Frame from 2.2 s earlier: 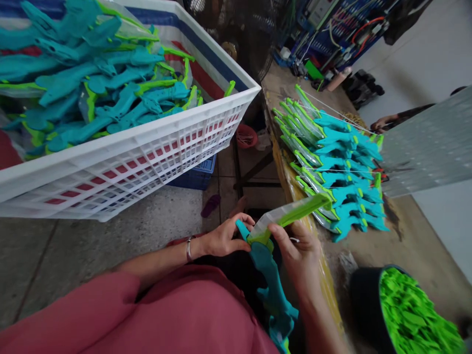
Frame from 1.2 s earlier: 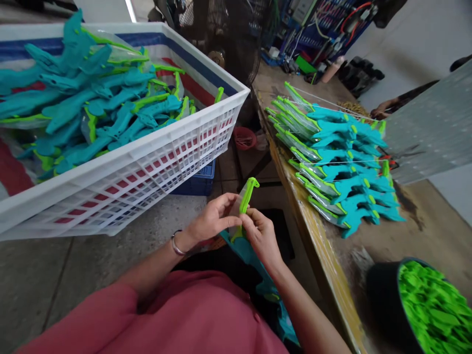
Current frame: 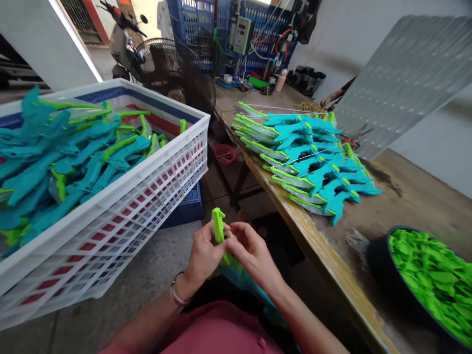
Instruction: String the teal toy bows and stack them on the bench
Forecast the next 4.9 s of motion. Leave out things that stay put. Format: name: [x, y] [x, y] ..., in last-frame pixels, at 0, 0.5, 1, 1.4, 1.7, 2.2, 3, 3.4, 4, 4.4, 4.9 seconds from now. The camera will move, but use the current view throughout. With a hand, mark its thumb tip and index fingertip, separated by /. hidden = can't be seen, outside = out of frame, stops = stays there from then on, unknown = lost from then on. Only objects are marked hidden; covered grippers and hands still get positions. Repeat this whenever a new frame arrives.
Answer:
teal and green toy bow: [260, 293] [257, 297] [257, 301] [258, 338] [266, 350] [266, 350] [275, 332] [293, 317] [283, 321] [277, 321] [281, 343]
white bowstring: [240, 241] [236, 243] [224, 263] [209, 257] [206, 262] [207, 258] [231, 228] [240, 217] [246, 232] [251, 244] [259, 265]
left hand: [236, 237]/[229, 231] [222, 229]/[221, 223] [205, 225]/[208, 221] [181, 244]/[204, 258] [183, 247]/[206, 262] [187, 247]/[212, 260] [212, 228]/[226, 242] [234, 209]/[241, 218] [236, 218]/[239, 218] [236, 221]/[238, 224] [233, 228]/[235, 228]
right hand: [229, 238]/[229, 230] [238, 242]/[238, 247] [233, 251]/[233, 262] [224, 253]/[217, 261] [219, 260]/[210, 262] [218, 258]/[210, 260] [221, 243]/[218, 249] [247, 213]/[242, 221] [240, 221]/[241, 214] [239, 224]/[234, 227] [280, 201]/[275, 209]

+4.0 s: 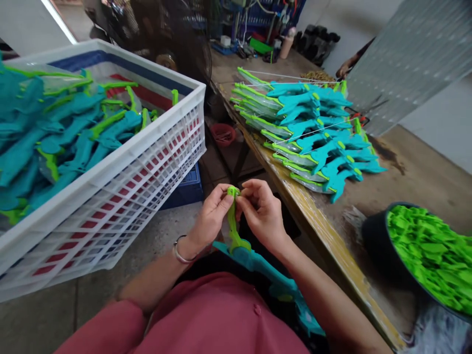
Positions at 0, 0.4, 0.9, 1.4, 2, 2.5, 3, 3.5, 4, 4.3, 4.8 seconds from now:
teal and green toy bow: [280, 287] [275, 287] [278, 305] [279, 306] [273, 303] [264, 299] [254, 282] [261, 283] [270, 290] [269, 295] [274, 304]
white bowstring: [245, 207] [250, 218] [258, 237] [339, 308] [311, 285] [308, 286] [286, 262] [227, 225] [312, 277] [313, 281] [315, 287]
left hand: [235, 194]/[238, 195] [234, 197]/[236, 200] [231, 204]/[234, 204] [233, 211]/[232, 214] [232, 215]/[233, 219] [227, 216]/[228, 219] [215, 207]/[215, 215] [223, 206]/[219, 215] [229, 209]/[226, 216] [231, 210]/[229, 220] [241, 210]/[238, 221]
right hand: [239, 197]/[240, 191] [238, 200]/[232, 204] [283, 172]/[277, 181] [233, 217]/[229, 221] [234, 213]/[236, 222] [229, 215]/[233, 223] [216, 212]/[216, 218] [228, 211]/[220, 218] [234, 212]/[229, 216] [234, 216]/[231, 223] [245, 221]/[240, 225]

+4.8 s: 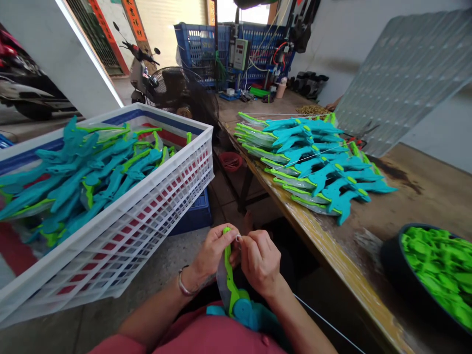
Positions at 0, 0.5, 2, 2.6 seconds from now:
teal and green toy bow: [271, 328] [272, 324] [281, 334] [291, 348]
white bowstring: [311, 310] [318, 320] [335, 340] outside
left hand: [239, 230]/[238, 241] [252, 232]/[251, 244] [259, 235]/[257, 246] [259, 233]/[254, 245]
right hand: [243, 241]/[239, 245] [257, 244]/[252, 245] [264, 245]/[263, 251] [273, 255]/[273, 263]

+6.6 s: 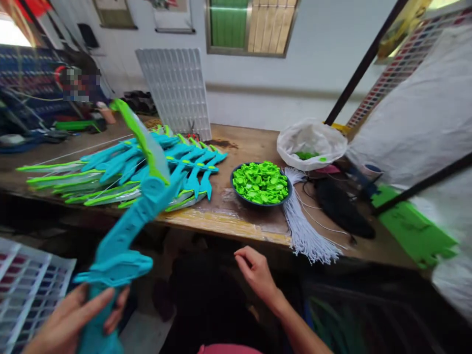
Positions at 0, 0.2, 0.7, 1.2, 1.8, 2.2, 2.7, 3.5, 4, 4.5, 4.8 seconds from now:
teal and green toy bow: [112, 270] [169, 278] [164, 269] [155, 260] [165, 269] [166, 274] [168, 273] [168, 267] [169, 271] [154, 276] [123, 292]
small green plastic cap: hidden hidden hidden [190, 248] [171, 272] [177, 274] [177, 273] [174, 269] [175, 272] [157, 279] hidden
left hand: [133, 289]/[139, 291] [169, 291]/[171, 300] [162, 274]/[170, 284] [155, 267]/[162, 268] [169, 278]/[174, 280] [170, 280]/[169, 291] [172, 278]/[172, 289] [171, 270]/[173, 282] [175, 276]/[172, 293] [152, 278]/[156, 278] [127, 277]/[150, 266]
right hand: [238, 255]/[234, 259] [262, 210]/[258, 212] [252, 182]/[255, 189] [196, 246]/[199, 239] [175, 271]/[174, 272] [172, 278]/[177, 260] [171, 276]/[178, 260] [174, 269]/[179, 259] [173, 275]/[180, 263] [212, 234]/[213, 230] [249, 184]/[248, 185]

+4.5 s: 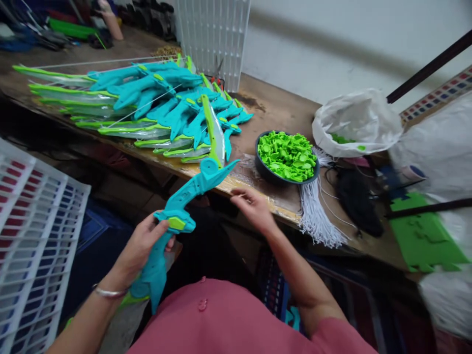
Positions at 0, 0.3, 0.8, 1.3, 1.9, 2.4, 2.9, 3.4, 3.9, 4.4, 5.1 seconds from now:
teal and green toy bow: [173, 220] [146, 227] [151, 227] [156, 240] [180, 282] [177, 284] [174, 282] [181, 292] [181, 303] [180, 290] [169, 291]
small green plastic cap: hidden hidden hidden [181, 249] [179, 281] [171, 291] [175, 283] [184, 298] hidden hidden [176, 297]
left hand: [173, 221]/[174, 221] [150, 216]/[170, 211] [153, 225]/[175, 218] [159, 234]/[178, 245] [183, 265]/[197, 304] [184, 263]/[193, 299] [186, 259]/[189, 298] [183, 269]/[195, 290] [186, 282]/[194, 291] [187, 280]/[191, 275] [173, 274]/[179, 299]
right hand: [234, 196]/[233, 192] [277, 155]/[275, 156] [275, 150]/[273, 158] [184, 249]/[180, 241] [181, 277]/[175, 279] [176, 280]/[170, 287] [179, 276]/[168, 269] [182, 304]/[168, 288] [185, 322]/[177, 300] [189, 292]/[187, 290] [170, 302]/[171, 284]

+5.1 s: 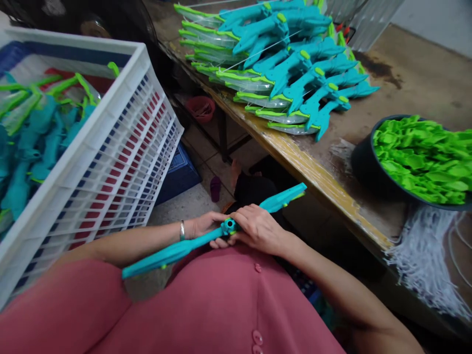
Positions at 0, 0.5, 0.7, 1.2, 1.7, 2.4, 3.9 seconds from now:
teal and green toy bow: [229, 227] [227, 223] [232, 223] [231, 223] [235, 221] [244, 211] [249, 209]
small green plastic cap: [232, 234] [227, 228] [232, 230] hidden hidden [245, 216] [248, 211]
left hand: [235, 217]/[232, 237] [219, 228]/[222, 223] [232, 229]/[225, 229] [232, 226]/[227, 227] [222, 228]/[231, 221] [238, 219]/[238, 213] [234, 222]/[237, 224]
right hand: [228, 235]/[231, 223] [223, 232]/[235, 228] [228, 232]/[238, 229] [231, 229]/[236, 226] [244, 226]/[243, 226] [390, 241]/[386, 240] [258, 193]/[246, 196]

